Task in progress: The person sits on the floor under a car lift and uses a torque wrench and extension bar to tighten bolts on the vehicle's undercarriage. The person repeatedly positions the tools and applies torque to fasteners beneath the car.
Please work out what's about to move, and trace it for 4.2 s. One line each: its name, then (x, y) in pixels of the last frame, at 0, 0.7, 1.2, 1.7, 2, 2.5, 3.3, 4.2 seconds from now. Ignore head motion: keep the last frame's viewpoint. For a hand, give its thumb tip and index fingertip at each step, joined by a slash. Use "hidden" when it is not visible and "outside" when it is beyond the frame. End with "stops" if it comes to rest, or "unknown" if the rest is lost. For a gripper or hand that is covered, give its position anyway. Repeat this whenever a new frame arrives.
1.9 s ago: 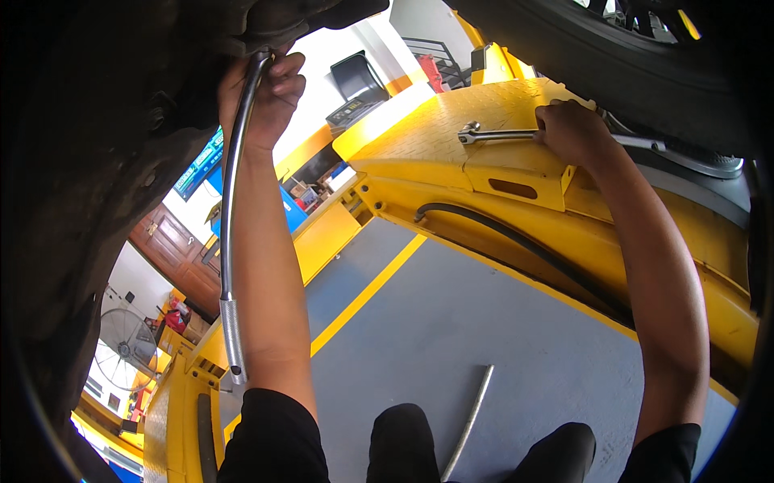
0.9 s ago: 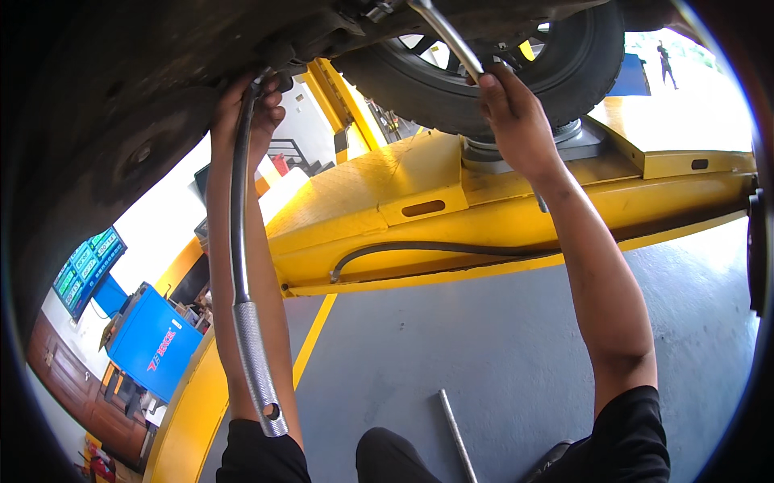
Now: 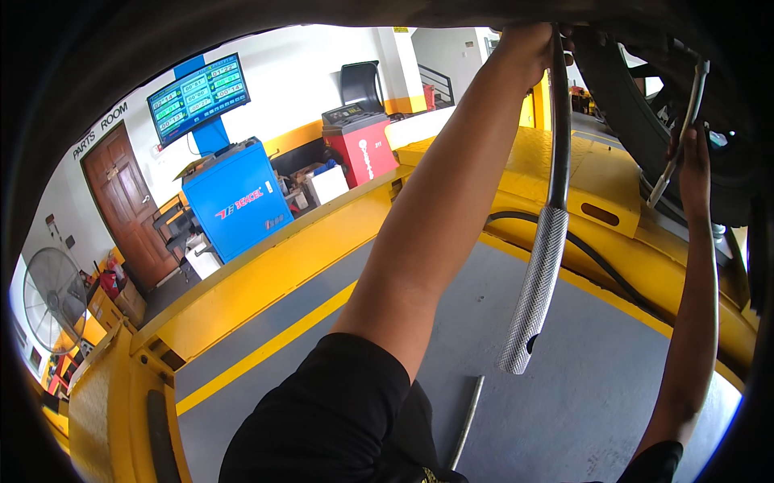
long chrome breaker bar with knurled grip: (560, 175) (468, 139) (474, 140) (484, 148) (498, 152) (545, 160) (572, 143) (558, 153)
slim chrome wrench with socket: (687, 127) (686, 134) (692, 176) (690, 177) (683, 205) (689, 225) (692, 200) (693, 222)
left hand: (558, 7)/(561, 20) (540, 9)/(553, 24) (542, 10)/(554, 25) (545, 6)/(556, 23) (554, 6)/(560, 19) (601, 132)/(576, 77) (576, 158)/(568, 149) (562, 145)/(549, 139)
right hand: (688, 127)/(675, 132) (683, 134)/(680, 136) (694, 155)/(684, 161) (695, 147)/(688, 152) (678, 194)/(661, 216) (670, 268)/(658, 296) (681, 271)/(675, 282) (688, 269)/(676, 280)

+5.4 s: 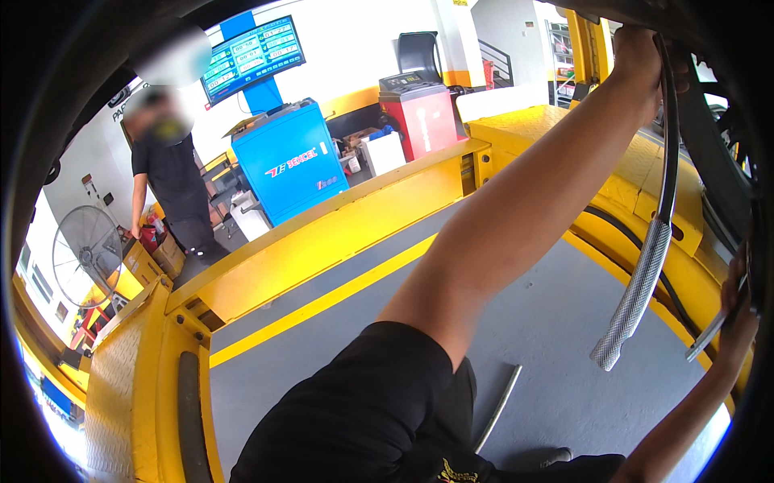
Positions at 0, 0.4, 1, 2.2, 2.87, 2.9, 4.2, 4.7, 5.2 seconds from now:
long chrome breaker bar with knurled grip: (669, 187) (676, 193) (669, 192) (668, 153) (647, 160) (646, 160) (656, 175) stops
left hand: (668, 30)/(671, 38) (644, 8)/(651, 18) outside/(640, 7) (641, 5)/(659, 30) outside/(652, 23) (632, 0)/(653, 23) unknown

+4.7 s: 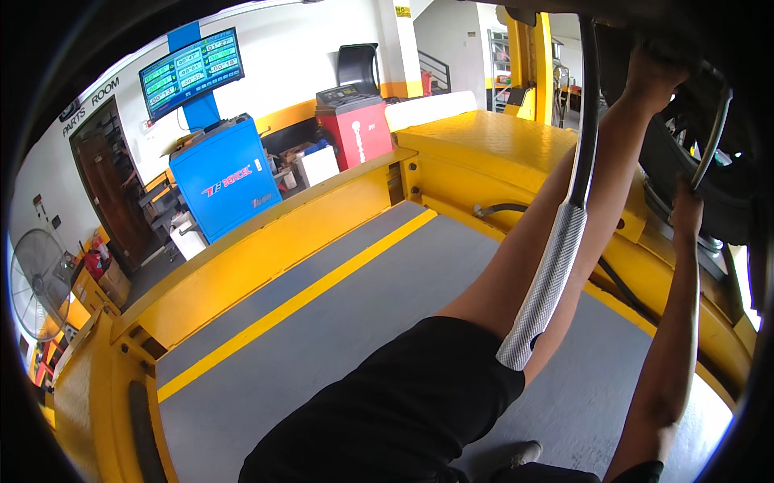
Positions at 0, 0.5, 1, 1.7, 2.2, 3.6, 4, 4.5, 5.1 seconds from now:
slim chrome wrench with socket: (709, 155) (711, 159) (722, 184) (707, 179) (708, 178) (707, 199) (707, 189) (681, 209) (696, 209)
left hand: (683, 75)/(688, 52) (687, 86)/(686, 50) (697, 96)/(683, 53) (681, 89)/(686, 72) (683, 84)/(671, 43) (673, 59)/(669, 47) (677, 66)/(668, 57) (656, 60)/(640, 53) (631, 90)/(623, 78)
right hand: (678, 183)/(677, 176) (678, 183)/(677, 211) (685, 201)/(681, 229) (679, 212)/(675, 243) (681, 210)/(677, 234) (694, 225)/(679, 250) (692, 223)/(675, 253) (679, 228)/(650, 251) (692, 229)/(664, 262)

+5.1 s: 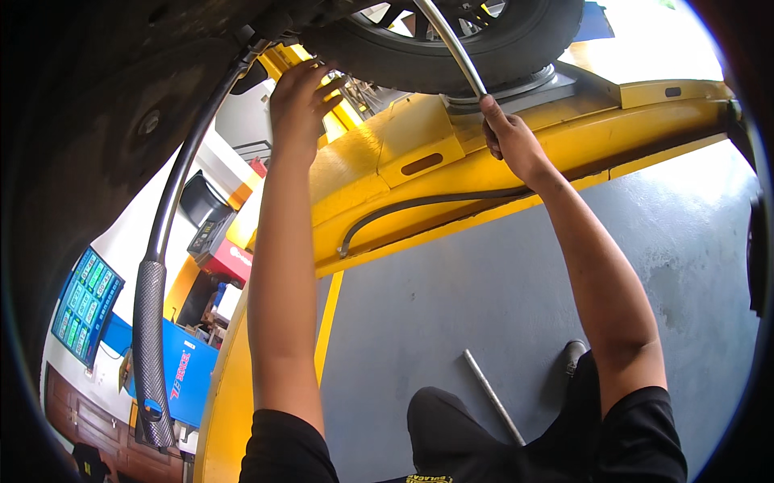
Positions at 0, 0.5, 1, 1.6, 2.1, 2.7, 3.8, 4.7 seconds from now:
long chrome breaker bar with knurled grip: (167, 205) (170, 204) (168, 205) (155, 208) (155, 210) (152, 244) (163, 210) (181, 179)
slim chrome wrench with socket: (472, 75) (473, 66) (481, 61) (511, 25) (552, 27) (514, 98) (539, 119) (539, 112)
left hand: (321, 66)/(319, 59) (226, 66)/(253, 48) (234, 60)/(236, 61) (216, 66)/(235, 57) (211, 65)/(240, 55) (210, 159)/(237, 144) (161, 297)/(184, 274) (163, 264)/(156, 213)
right hand: (481, 94)/(491, 143) (474, 84)/(479, 98) (475, 79)/(486, 79) (499, 37)/(501, 23) (542, 45)/(540, 38) (538, 94)/(534, 82) (569, 110)/(560, 101) (366, 23)/(359, 33)

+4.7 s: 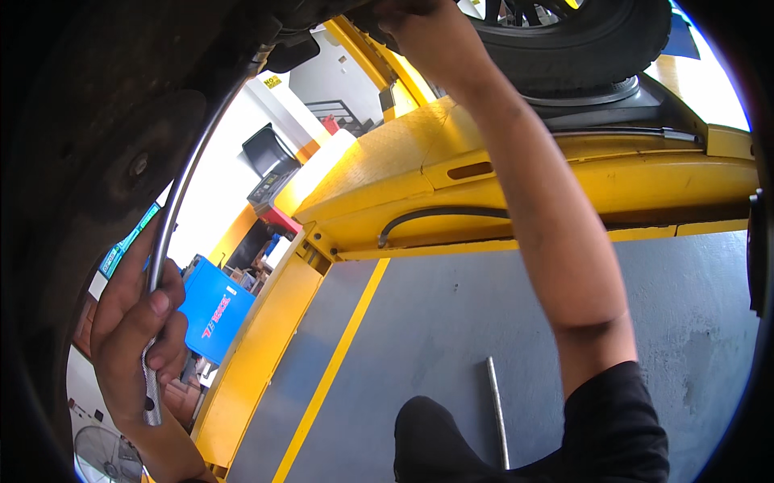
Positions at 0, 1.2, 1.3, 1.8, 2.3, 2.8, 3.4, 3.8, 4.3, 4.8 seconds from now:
long chrome breaker bar with knurled grip: (175, 199) (332, 178) (331, 174) (343, 172) (342, 121) (328, 158) (280, 202) (192, 198) (243, 190) (293, 201)
left hand: (150, 293)/(156, 230) (385, 227)/(403, 220) (387, 228)/(397, 215) (411, 219)/(403, 209) (466, 154)/(414, 137) (227, 49)/(246, 40) (251, 55)/(275, 45) (217, 61)/(237, 31) (224, 52)/(251, 34) (237, 55)/(255, 54)
right hand: (388, 9)/(383, 19) (240, 86)/(246, 81) (242, 84)/(248, 82) (254, 90)/(268, 71) (244, 81)/(261, 74) (328, 174)/(348, 176) (255, 234)/(270, 226) (167, 219)/(173, 221) (210, 214)/(226, 235) (306, 314)/(314, 297)

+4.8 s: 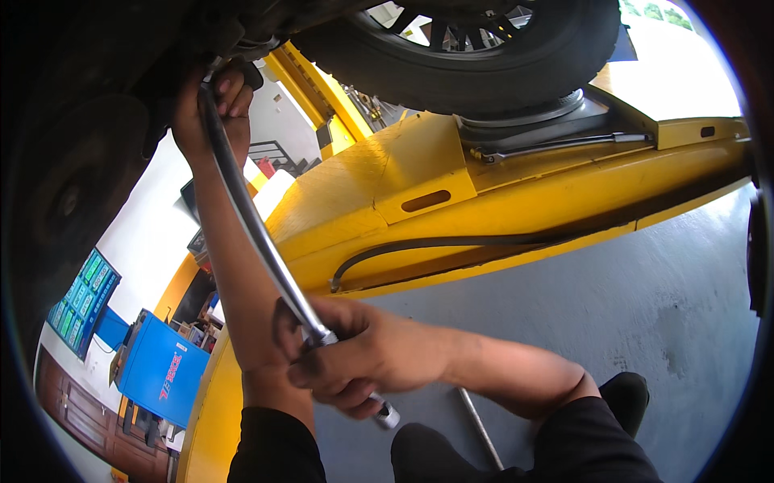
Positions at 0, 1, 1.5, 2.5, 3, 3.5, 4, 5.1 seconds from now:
long chrome breaker bar with knurled grip: (260, 242) (332, 159) (328, 147) (248, 250) (131, 277) (232, 257) (263, 243) (275, 257)
left hand: (196, 71)/(215, 71) (199, 48)/(214, 43) (219, 53)/(229, 49) (209, 80)/(227, 67) (195, 81)/(223, 71) (210, 63)/(238, 56) (211, 53)/(233, 52) (316, 266)/(310, 229)
right hand: (293, 375)/(298, 354) (392, 210)/(390, 194) (387, 198)/(387, 180) (265, 387)/(281, 312) (81, 402)/(116, 395) (220, 401)/(230, 365) (290, 370)/(300, 327) (550, 133)/(553, 118)

